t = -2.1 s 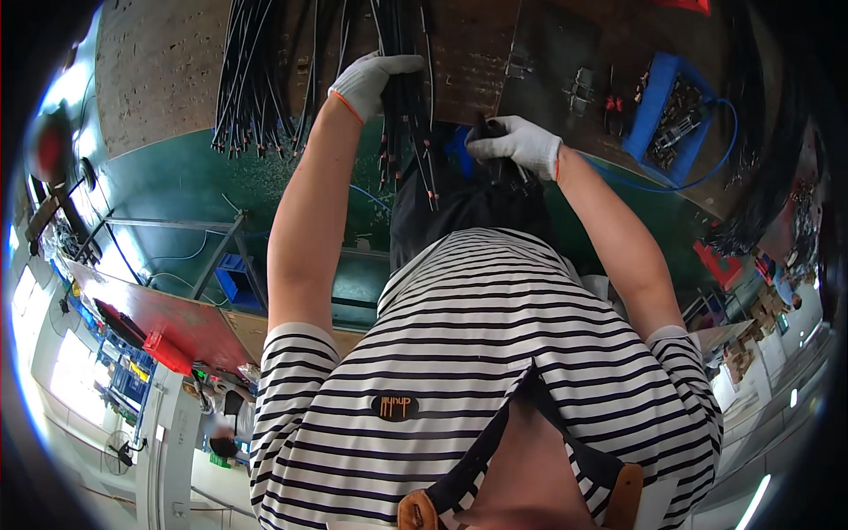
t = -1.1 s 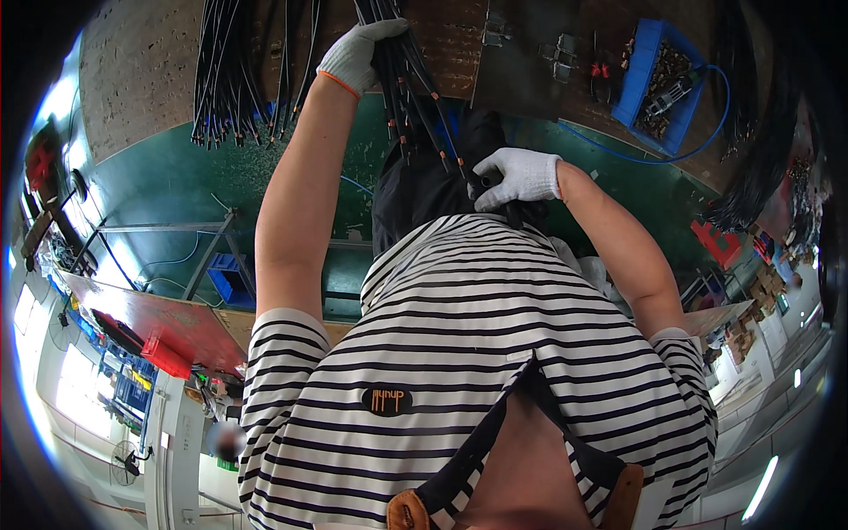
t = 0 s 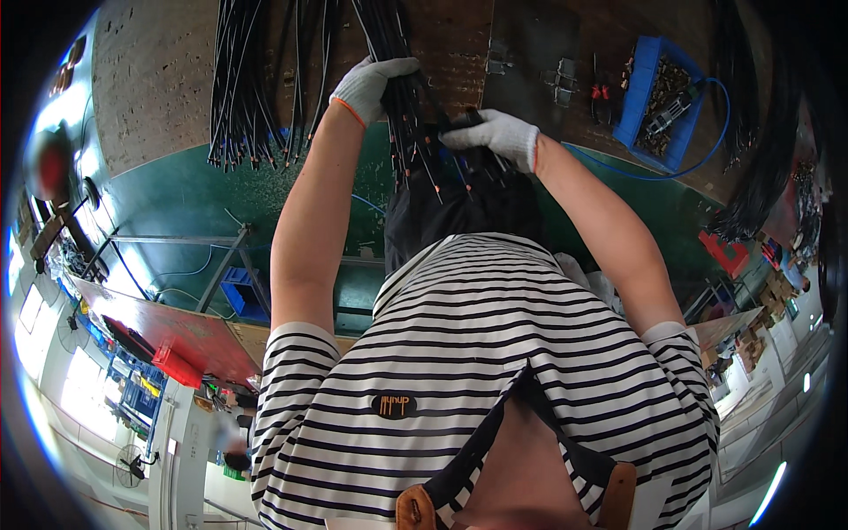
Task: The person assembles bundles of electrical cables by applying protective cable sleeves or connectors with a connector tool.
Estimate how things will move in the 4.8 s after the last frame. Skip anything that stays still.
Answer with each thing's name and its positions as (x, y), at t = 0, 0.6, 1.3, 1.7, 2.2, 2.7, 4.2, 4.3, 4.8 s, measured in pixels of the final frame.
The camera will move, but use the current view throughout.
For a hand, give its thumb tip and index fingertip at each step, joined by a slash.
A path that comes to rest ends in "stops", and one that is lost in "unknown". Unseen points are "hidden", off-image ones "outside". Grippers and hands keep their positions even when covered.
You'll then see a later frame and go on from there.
bundle of black cables: (401, 73) (370, 72) (384, 68) (388, 79) (396, 78) (399, 79) (371, 72) (370, 75) (379, 77)
handful of black cable sleeves: (474, 150) (431, 46) (437, 75) (486, 131) (492, 154) (488, 150) (406, 66) (413, 58) (486, 110)
left hand: (412, 62)/(411, 61) (388, 67)/(387, 67) (395, 58)/(399, 57) (399, 63)/(404, 67) (404, 57)/(408, 59) (409, 61)/(412, 63) (379, 62)/(388, 68) stops
right hand: (445, 143)/(437, 136) (398, 17)/(402, 32) (407, 49)/(408, 52) (458, 139)/(451, 128) (468, 171)/(467, 155) (463, 171)/(461, 158) (404, 69)/(386, 54) (408, 71)/(394, 54) (476, 124)/(471, 98)

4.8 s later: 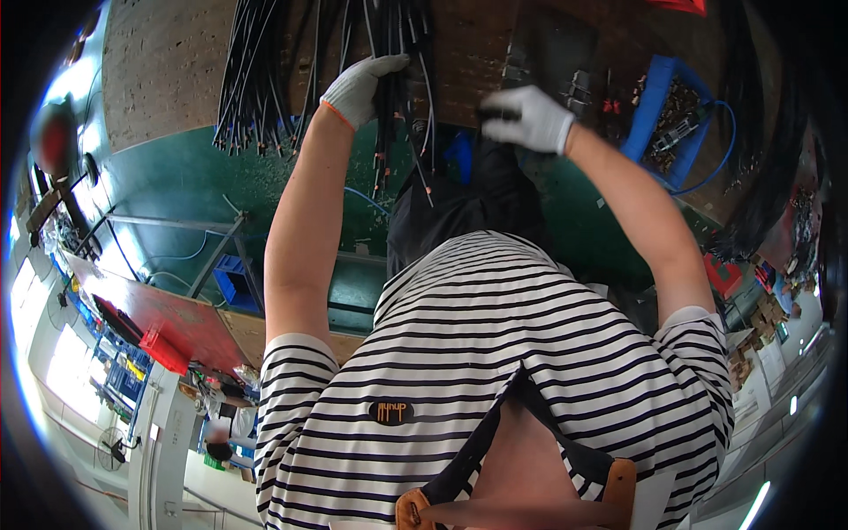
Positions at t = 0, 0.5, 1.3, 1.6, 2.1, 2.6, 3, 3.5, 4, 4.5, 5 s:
bundle of black cables: (395, 73) (390, 64) (407, 81) (408, 78) (410, 65) (388, 66) (406, 71) (413, 74) (417, 78) (418, 71) (385, 61)
handful of black cable sleeves: (498, 115) (531, 81) (511, 180) (508, 184) (469, 115) (462, 48) (485, 97) (515, 163) (519, 178) (498, 161) (443, 64)
left hand: (399, 56)/(411, 64) (394, 59)/(403, 64) (410, 58)/(419, 62) (416, 61)/(421, 63) (422, 59)/(422, 61) (398, 61)/(404, 68) (417, 60)/(424, 67) (425, 63)/(424, 65) (433, 60)/(431, 62) (440, 63)/(435, 64) (391, 56)/(394, 62)
right hand: (488, 128)/(484, 102) (515, 90)/(512, 71) (503, 204)/(497, 181) (502, 208)/(497, 188) (440, 113)/(445, 111) (421, 27)/(423, 41) (454, 76)/(458, 75) (494, 165)/(491, 157) (504, 195)/(501, 179) (478, 167)/(480, 169) (412, 20)/(431, 40)

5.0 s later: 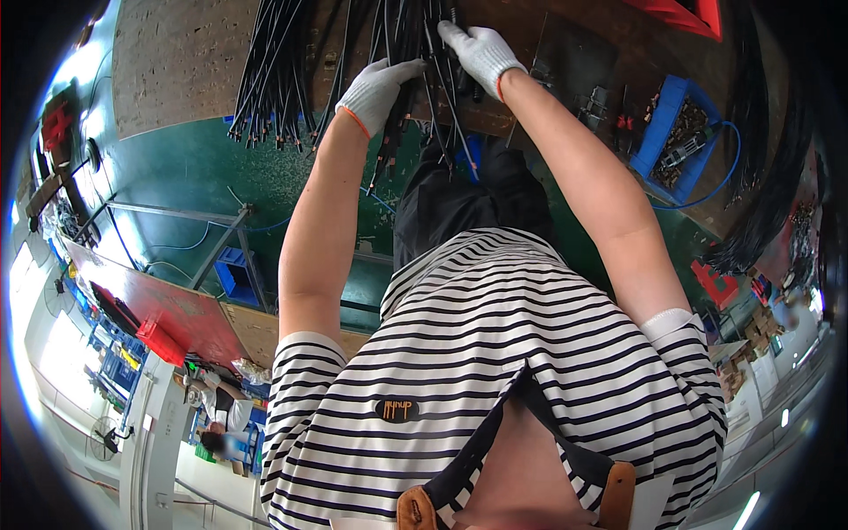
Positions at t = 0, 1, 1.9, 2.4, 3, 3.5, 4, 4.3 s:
bundle of black cables: (411, 66) (438, 81) (398, 65) (403, 67) (426, 85) (429, 77) (400, 67) (407, 63)
handful of black cable sleeves: (465, 72) (501, 162) (547, 92) (568, 130) (483, 146) (473, 132) (436, 43) (447, 68)
single black cable sleeve: (583, 115) (583, 115) (576, 132) (573, 141) hidden hidden hidden hidden
left hand: (418, 62)/(419, 68) (448, 69)/(448, 68) (389, 66)/(403, 74) (415, 72)/(415, 72) (435, 66)/(435, 67) (441, 66)/(441, 69) (397, 60)/(403, 71) (428, 67)/(430, 73)
right hand: (438, 27)/(453, 47) (472, 151)/(466, 140) (535, 46)/(551, 46) (555, 116)/(568, 111) (469, 158)/(465, 134) (456, 130)/(451, 119) (416, 5)/(430, 5) (425, 29)/(433, 31)

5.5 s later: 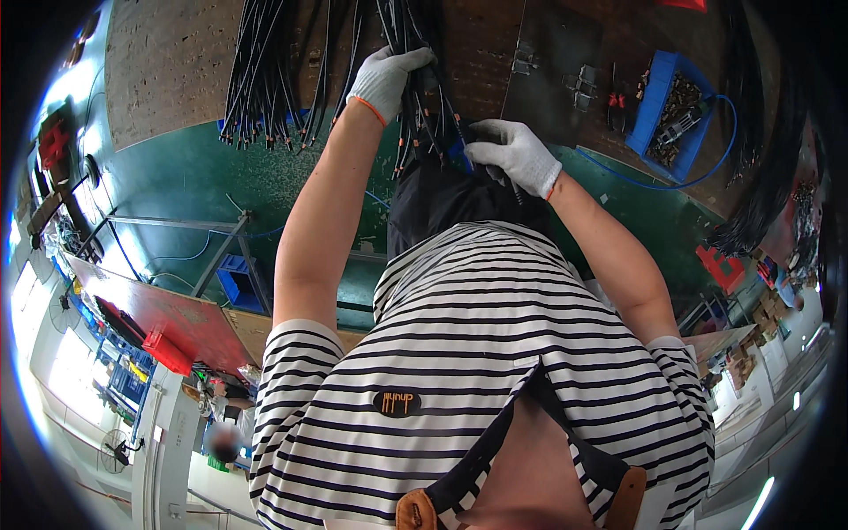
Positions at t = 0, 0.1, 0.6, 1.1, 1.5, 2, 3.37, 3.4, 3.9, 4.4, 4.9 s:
bundle of black cables: (417, 69) (419, 64) (385, 54) (391, 53) (393, 55) (413, 65) (385, 41) (382, 40) (379, 20) (375, 15) (383, 11)
handful of black cable sleeves: (489, 154) (486, 147) (425, 35) (423, 74) (468, 75) (469, 125) (406, 35) (406, 32) hidden hidden hidden
left hand: (425, 52)/(425, 53) (432, 54)/(430, 54) (383, 44)/(393, 56) (403, 50)/(410, 54) (398, 54)/(399, 56) (422, 50)/(423, 56) (389, 45)/(396, 54) (385, 44)/(392, 52) (371, 63)/(349, 55) (364, 53)/(353, 58) (362, 55)/(350, 54)
right hand: (468, 154)/(461, 140) (463, 141)/(456, 132) (397, 8)/(405, 9) (421, 71)/(423, 57) (466, 84)/(464, 71) (470, 143)/(468, 118) (402, 36)/(408, 34) (399, 25)/(407, 23) (501, 73)/(499, 73) (511, 92)/(508, 90) (535, 101)/(532, 98)

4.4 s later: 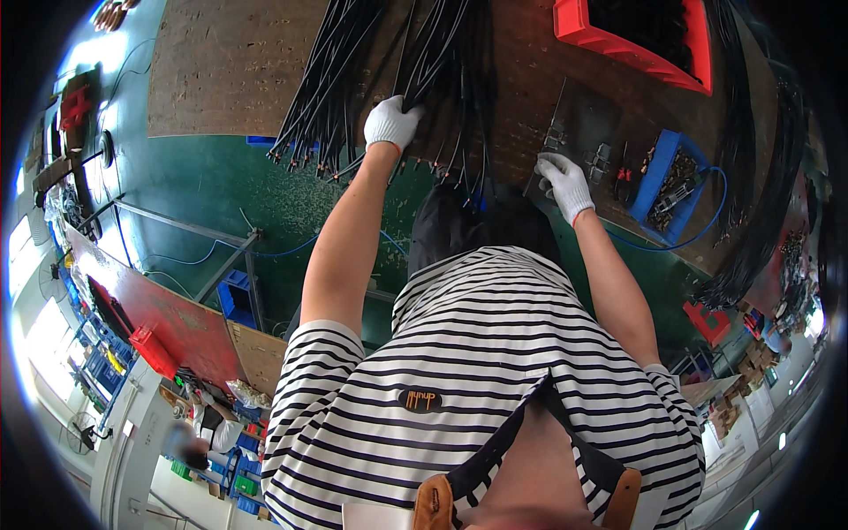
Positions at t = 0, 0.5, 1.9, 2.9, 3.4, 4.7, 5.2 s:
bundle of black cables: (435, 73) (440, 70) (454, 45) (456, 43) (452, 46) (464, 52) (464, 73)
handful of black cable sleeves: hidden hidden hidden hidden (598, 11) (602, 18) (489, 105)
left hand: (420, 108)/(407, 109) (416, 108)/(405, 104) (422, 98)/(409, 93) (450, 116)/(452, 111) (452, 117)/(450, 117) (460, 105)/(461, 111) (475, 108)/(477, 102)
right hand: (540, 163)/(536, 160) (557, 172)/(554, 168) (562, 178)/(557, 175) (590, 20)/outside (598, 25)/outside (601, 30)/(600, 6) (498, 117)/(481, 91)

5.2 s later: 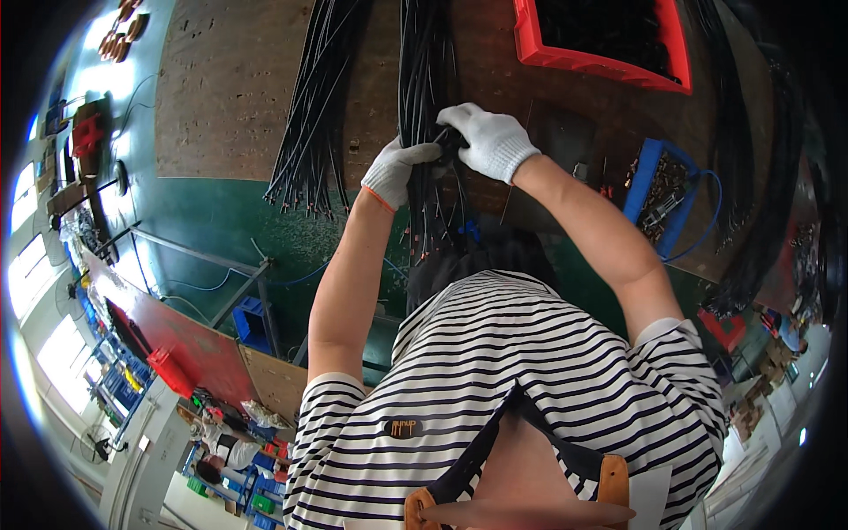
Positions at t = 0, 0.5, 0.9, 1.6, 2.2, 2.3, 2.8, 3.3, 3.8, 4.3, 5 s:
bundle of black cables: (423, 113) (416, 116) (415, 132) (432, 150) (436, 151) (435, 148) (406, 136) (416, 145) (431, 156) (443, 157) (411, 137)
handful of black cable sleeves: (450, 140) (448, 138) (474, 148) (497, 230) (495, 224) (482, 220) (444, 125) (483, 168) (500, 232) (503, 244) (452, 112)
left hand: (435, 146)/(439, 138) (426, 154)/(431, 139) (418, 148)/(425, 152) (438, 137)/(446, 145) (445, 140)/(450, 146) (444, 141)/(447, 148) (403, 136)/(410, 141) (425, 152)/(428, 149) (440, 142)/(446, 145) (454, 139)/(456, 141) (413, 143)/(415, 150)
right hand: (460, 151)/(441, 127) (427, 139)/(431, 128) (458, 159)/(462, 138) (486, 245)/(485, 221) (481, 241)/(477, 221) (469, 237)/(465, 217) (423, 125)/(433, 108) (467, 173)/(469, 153) (488, 249)/(488, 222) (487, 261)/(487, 235) (433, 107)/(436, 101)

